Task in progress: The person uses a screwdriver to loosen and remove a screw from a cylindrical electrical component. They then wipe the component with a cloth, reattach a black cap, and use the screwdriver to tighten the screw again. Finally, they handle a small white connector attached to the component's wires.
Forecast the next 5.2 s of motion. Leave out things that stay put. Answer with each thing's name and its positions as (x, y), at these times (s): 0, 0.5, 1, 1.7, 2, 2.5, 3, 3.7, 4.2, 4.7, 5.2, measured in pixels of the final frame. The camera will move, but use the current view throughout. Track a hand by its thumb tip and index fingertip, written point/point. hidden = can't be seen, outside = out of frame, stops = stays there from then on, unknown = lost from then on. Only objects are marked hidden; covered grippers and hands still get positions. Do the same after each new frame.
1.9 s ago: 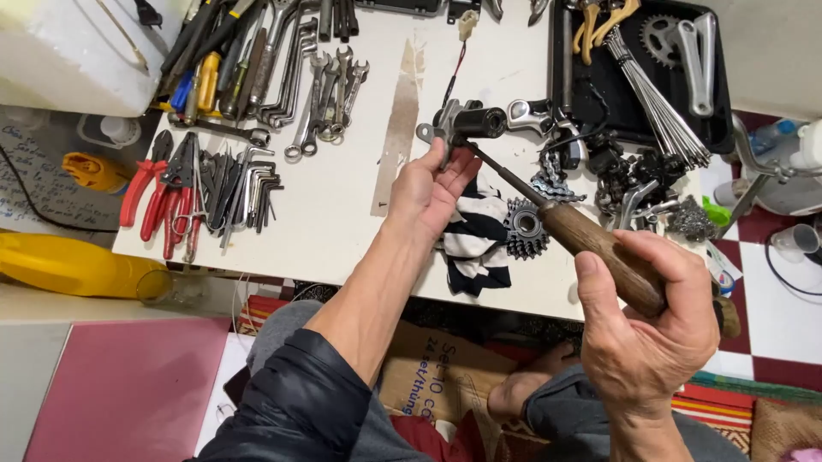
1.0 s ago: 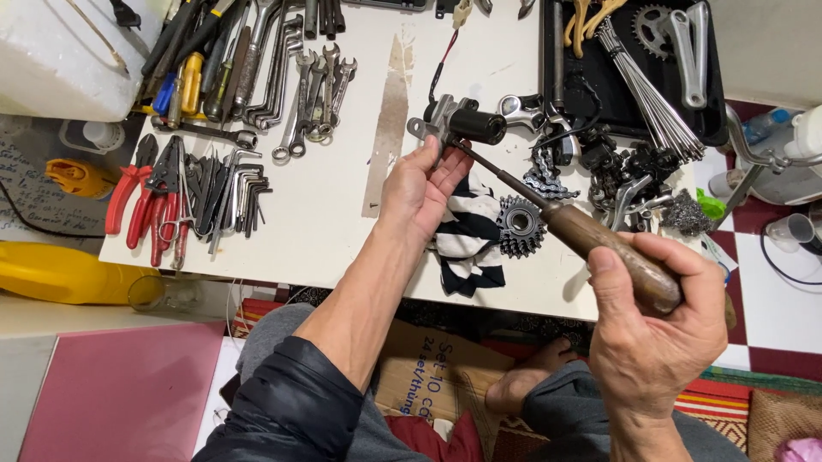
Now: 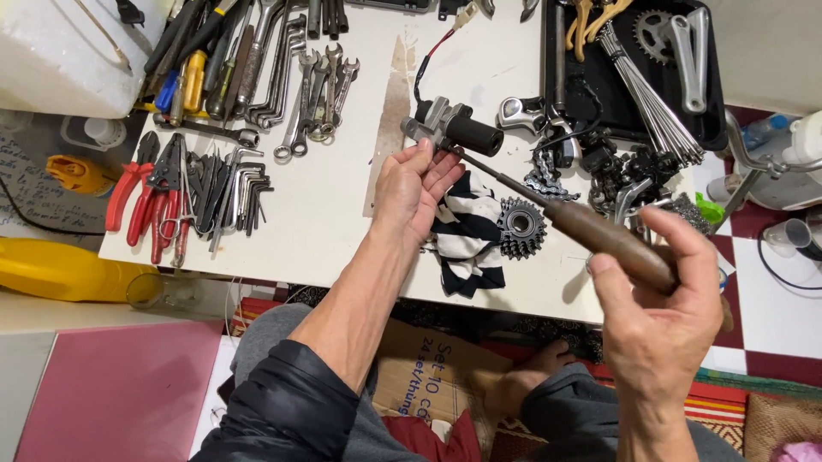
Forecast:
metal ignition switch with wires: (437, 122) (435, 123) (434, 123) (431, 123) (433, 121) (420, 116) (403, 102) (414, 107) (448, 122) (444, 132) (408, 117)
wooden-handled screwdriver: (575, 221) (571, 226) (570, 225) (566, 221) (569, 221) (584, 226) (466, 211) (440, 222) (417, 247) stops
black cylindrical cap: (477, 135) (475, 137) (473, 137) (469, 136) (472, 137) (458, 130) (444, 125) (440, 138) (458, 162) (454, 166) (430, 156)
left hand: (422, 143)/(424, 147) (421, 143)/(422, 148) (419, 142)/(421, 149) (417, 142)/(418, 148) (419, 141)/(419, 148) (407, 138)/(405, 140) (384, 118)/(379, 126) (394, 119)/(388, 126) (423, 133)/(415, 138) (422, 138)/(414, 145) (387, 124)/(379, 132)
right hand: (602, 266)/(647, 214) (619, 248)/(636, 216) (617, 245)/(640, 214) (598, 262)/(634, 214) (605, 253)/(631, 222) (620, 255)/(639, 231) (467, 242)/(472, 225) (396, 278)/(421, 239) (471, 185)/(496, 184) (470, 164)/(469, 169) (453, 160)/(460, 167)

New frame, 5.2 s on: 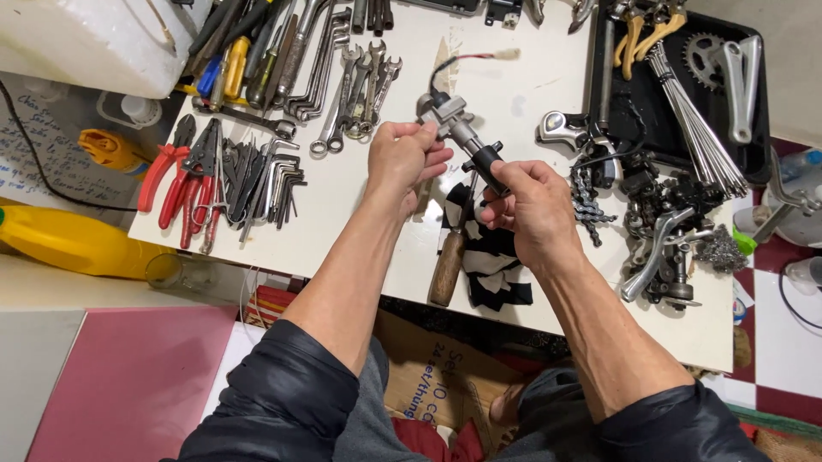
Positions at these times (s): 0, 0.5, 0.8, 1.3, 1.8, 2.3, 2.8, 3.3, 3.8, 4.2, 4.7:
metal ignition switch with wires: (450, 118) (434, 103) (442, 104) (452, 103) (411, 96) (392, 93) (390, 90) (386, 109) stops
black cylindrical cap: (488, 164) (455, 185) (445, 189) (411, 183) (411, 183) (391, 182) (387, 179) (393, 167) (414, 162) (413, 172) (406, 171)
left hand: (428, 123)/(417, 130) (412, 111)/(396, 116) (419, 113)/(402, 115) (418, 108)/(403, 110) (380, 99)/(370, 103) (360, 98)/(354, 102) (360, 98)/(358, 100) (359, 110)/(350, 112) stops
right hand: (495, 167)/(500, 174) (448, 188)/(464, 178) (437, 195)/(455, 181) (463, 202)/(484, 181) (490, 204)/(498, 190) (413, 199)/(409, 169) (407, 197)/(408, 178) (401, 186)/(416, 175) (425, 178)/(432, 154) (445, 186)/(424, 163) (438, 184)/(411, 155)

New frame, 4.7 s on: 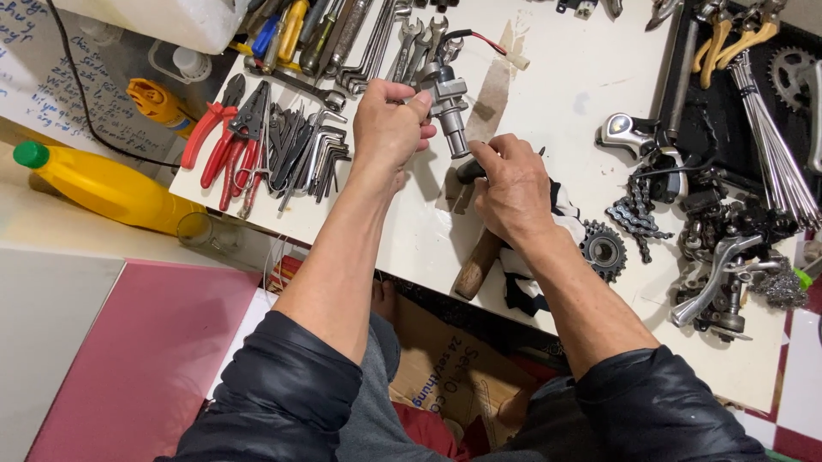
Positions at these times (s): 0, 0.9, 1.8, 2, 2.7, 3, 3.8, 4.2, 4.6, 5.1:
metal ignition switch with wires: (448, 99) (421, 68) (443, 66) (451, 72) (470, 77) (476, 76) (469, 77) (483, 78) (502, 81) (518, 78)
wooden-handled screwdriver: (484, 253) (484, 253) (484, 253) (484, 253) (484, 253) (484, 253) (484, 253) (484, 253) (494, 238) (487, 214)
black cylindrical cap: (471, 168) (455, 142) (460, 135) stops
left hand: (423, 98)/(414, 96) (392, 76)/(386, 74) (414, 72)/(407, 67) (424, 79)/(416, 73) (437, 80)/(429, 75) (445, 80)/(437, 74) (439, 80)/(431, 76) (452, 82)/(444, 77) (469, 85)/(462, 74) (482, 85)/(472, 52)
right hand: (493, 183)/(470, 148) (459, 153)/(474, 135) (455, 198)/(456, 191) (458, 195)/(458, 197) (506, 194)/(529, 209) (483, 215)/(523, 234) (466, 171)/(473, 180) (500, 215)/(522, 209) (489, 221)/(514, 190) (516, 204)/(548, 185)

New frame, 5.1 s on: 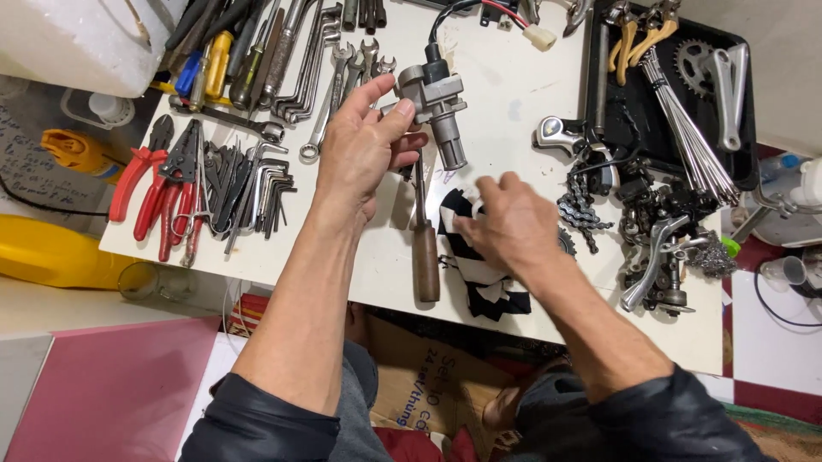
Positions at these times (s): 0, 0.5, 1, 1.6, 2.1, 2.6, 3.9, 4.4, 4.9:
metal ignition switch with wires: (439, 99) (462, 102) (492, 115) (503, 140) (508, 128) (548, 146) (530, 154) (505, 144) (508, 176)
black and white striped cloth: (483, 261) (498, 242) (688, 219) hidden (719, 261) hidden (692, 220) hidden hidden
left hand: (405, 110)/(392, 77) (428, 107)/(426, 78) (486, 134)/(471, 108) (521, 127)/(517, 147) (525, 114)/(522, 152) (562, 128)/(547, 147) (532, 148)/(512, 153) (521, 149)/(538, 126) (522, 122)/(525, 115)
right hand: (460, 214)/(486, 191) (519, 213)/(521, 216) (547, 181)/(554, 181) (566, 173)/(569, 169) (568, 162)/(585, 133) (594, 152)/(600, 153) (640, 133)/(647, 137) (544, 169)/(566, 138) (556, 166)/(607, 115)

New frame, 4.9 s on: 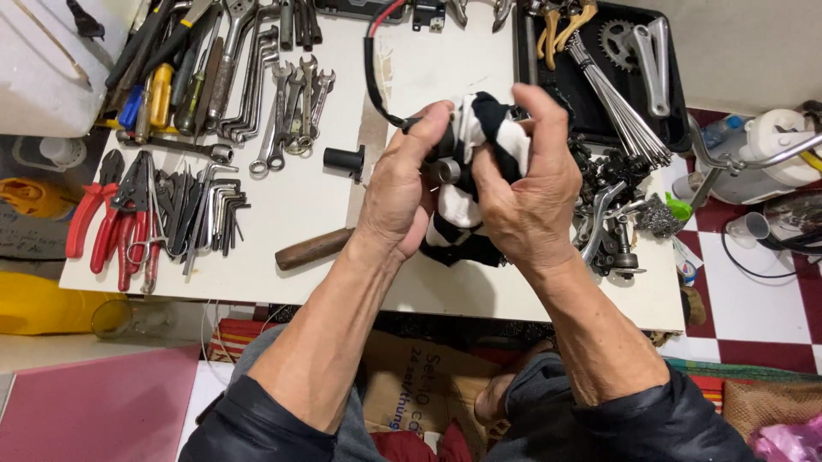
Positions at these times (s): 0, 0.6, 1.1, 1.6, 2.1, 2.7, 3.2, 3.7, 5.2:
metal ignition switch with wires: (441, 160) (446, 168) (439, 168) (454, 172) (445, 163) (453, 163) (450, 166) (450, 173) (468, 122)
black and white striped cloth: (478, 167) (477, 175) (473, 178) (483, 183) (469, 183) (472, 190) (475, 183) (474, 188) (483, 194)
left hand: (439, 107)/(449, 103) (454, 116)/(462, 115) (439, 118)/(453, 119) (458, 120)/(471, 130) (446, 110)/(458, 122) (446, 117)/(462, 134) (452, 115)/(463, 123) (452, 115)/(451, 134) (449, 121)/(468, 131)
right hand: (479, 144)/(507, 90) (479, 159)/(489, 135) (471, 174)/(470, 154) (486, 152)/(488, 121) (476, 163)/(474, 127) (482, 177)/(477, 149) (486, 167)/(483, 143) (474, 185)/(473, 167) (474, 177)/(493, 152)

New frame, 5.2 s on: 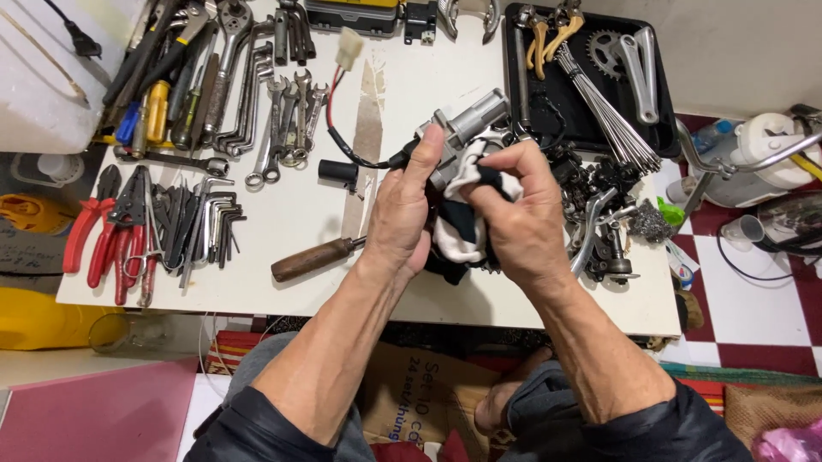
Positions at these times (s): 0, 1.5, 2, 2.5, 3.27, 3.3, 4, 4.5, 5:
metal ignition switch with wires: (452, 137) (469, 146) (457, 152) (458, 141) (415, 156) (416, 156) (438, 152) (436, 169) (435, 168)
black and white striped cloth: (470, 205) (491, 217) (508, 170) (486, 200) (474, 202) (468, 206) (453, 220) (471, 206) (471, 206)
left hand: (433, 138)/(453, 146) (486, 160)/(470, 142) (453, 140)/(458, 155) (455, 140)/(433, 128) (383, 118)/(410, 107) (386, 118)/(414, 106) (412, 126)/(436, 112) (407, 126)/(440, 109) (405, 128)/(438, 113)
right hand: (460, 189)/(478, 165) (491, 174)/(493, 160) (514, 142)/(516, 118) (520, 140)/(528, 129) (469, 177)/(480, 147) (465, 180)/(473, 152) (444, 187)/(449, 171) (475, 167)/(484, 152) (482, 172)/(473, 157)

